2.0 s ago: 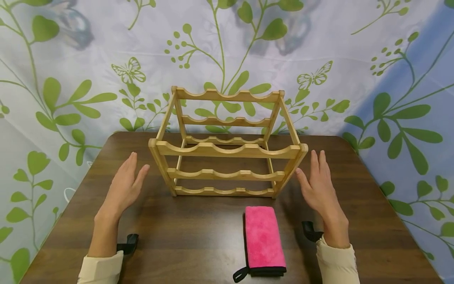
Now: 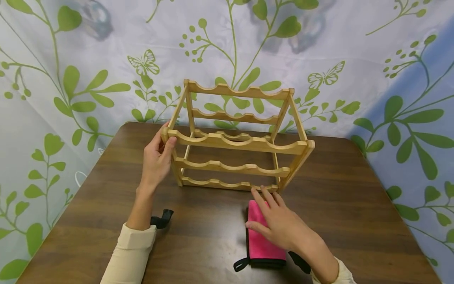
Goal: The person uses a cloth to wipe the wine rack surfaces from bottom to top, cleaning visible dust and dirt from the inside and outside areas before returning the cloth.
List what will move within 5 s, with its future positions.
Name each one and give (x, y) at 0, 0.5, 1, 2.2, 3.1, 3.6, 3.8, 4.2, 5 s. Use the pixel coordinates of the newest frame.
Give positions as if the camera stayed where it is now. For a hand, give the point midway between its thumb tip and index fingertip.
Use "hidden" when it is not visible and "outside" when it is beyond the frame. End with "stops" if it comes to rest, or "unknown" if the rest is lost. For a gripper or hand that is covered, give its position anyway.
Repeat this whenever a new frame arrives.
pink cloth with black trim: (265, 234) (261, 231) (245, 228) (209, 183) (182, 149) (182, 146) (182, 145) (190, 145) (201, 147)
right hand: (252, 206) (249, 219) (240, 216) (209, 181) (177, 151) (180, 144) (182, 144) (188, 145) (201, 148)

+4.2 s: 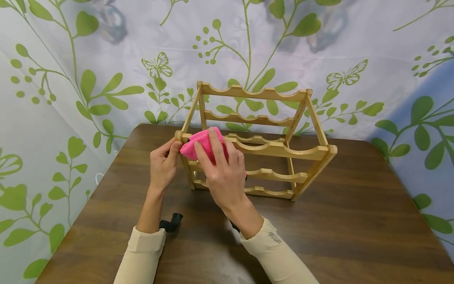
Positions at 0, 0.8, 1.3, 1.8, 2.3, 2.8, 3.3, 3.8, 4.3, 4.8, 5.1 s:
pink cloth with black trim: (204, 150) (216, 151) (228, 153) (244, 154) (244, 154) (257, 156) (272, 159) (292, 162) (301, 163) (245, 188) (207, 184)
right hand: (202, 149) (216, 152) (228, 152) (242, 151) (244, 152) (256, 155) (274, 157) (295, 157) (306, 158) (254, 179) (210, 181)

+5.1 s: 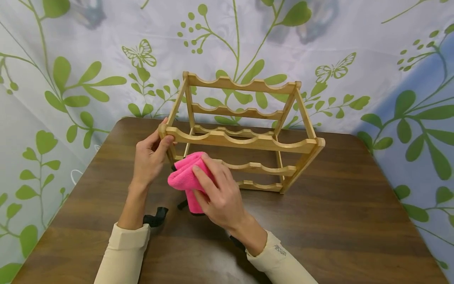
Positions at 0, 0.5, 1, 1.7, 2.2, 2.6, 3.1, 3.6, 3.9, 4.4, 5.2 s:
pink cloth with black trim: (193, 181) (188, 165) (186, 161) (188, 161) (193, 162) (198, 162) (201, 162) (207, 163) (215, 165) (223, 168) (231, 167)
right hand: (196, 177) (189, 163) (181, 162) (189, 158) (195, 161) (201, 161) (204, 160) (212, 161) (216, 162) (225, 165) (235, 166)

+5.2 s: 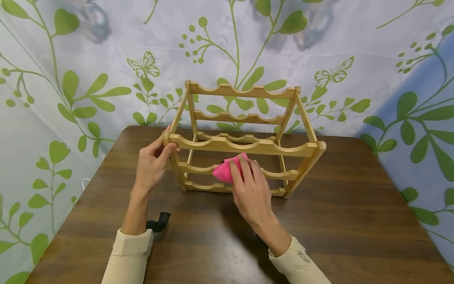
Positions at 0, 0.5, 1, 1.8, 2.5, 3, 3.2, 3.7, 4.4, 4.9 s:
pink cloth with black trim: (233, 171) (240, 171) (250, 173) (266, 175) (271, 175) (274, 176) (268, 179) (244, 173) (192, 152) (198, 153)
right hand: (237, 170) (244, 169) (254, 170) (270, 176) (275, 176) (277, 176) (272, 179) (245, 177) (181, 154) (188, 154)

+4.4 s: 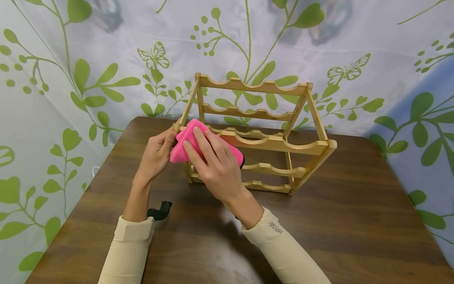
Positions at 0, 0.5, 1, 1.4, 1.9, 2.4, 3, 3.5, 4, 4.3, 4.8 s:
pink cloth with black trim: (202, 146) (208, 147) (213, 147) (216, 148) (234, 146) (244, 148) (258, 150) (274, 153) (293, 156) (299, 158) (334, 160)
right hand: (190, 148) (197, 148) (210, 151) (217, 150) (235, 149) (247, 150) (261, 153) (275, 153) (297, 154) (304, 154) (350, 151)

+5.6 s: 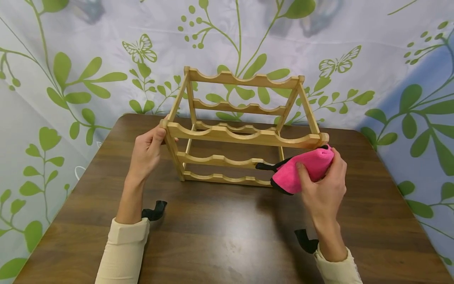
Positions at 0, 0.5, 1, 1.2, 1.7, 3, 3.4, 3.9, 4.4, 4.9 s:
pink cloth with black trim: (302, 170) (297, 177) (289, 187) (289, 187) (298, 191) (208, 173) (217, 173) (228, 172) (232, 170) (238, 170)
right hand: (319, 155) (312, 164) (304, 173) (303, 174) (311, 178) (205, 173) (217, 173) (232, 171) (240, 171) (246, 172)

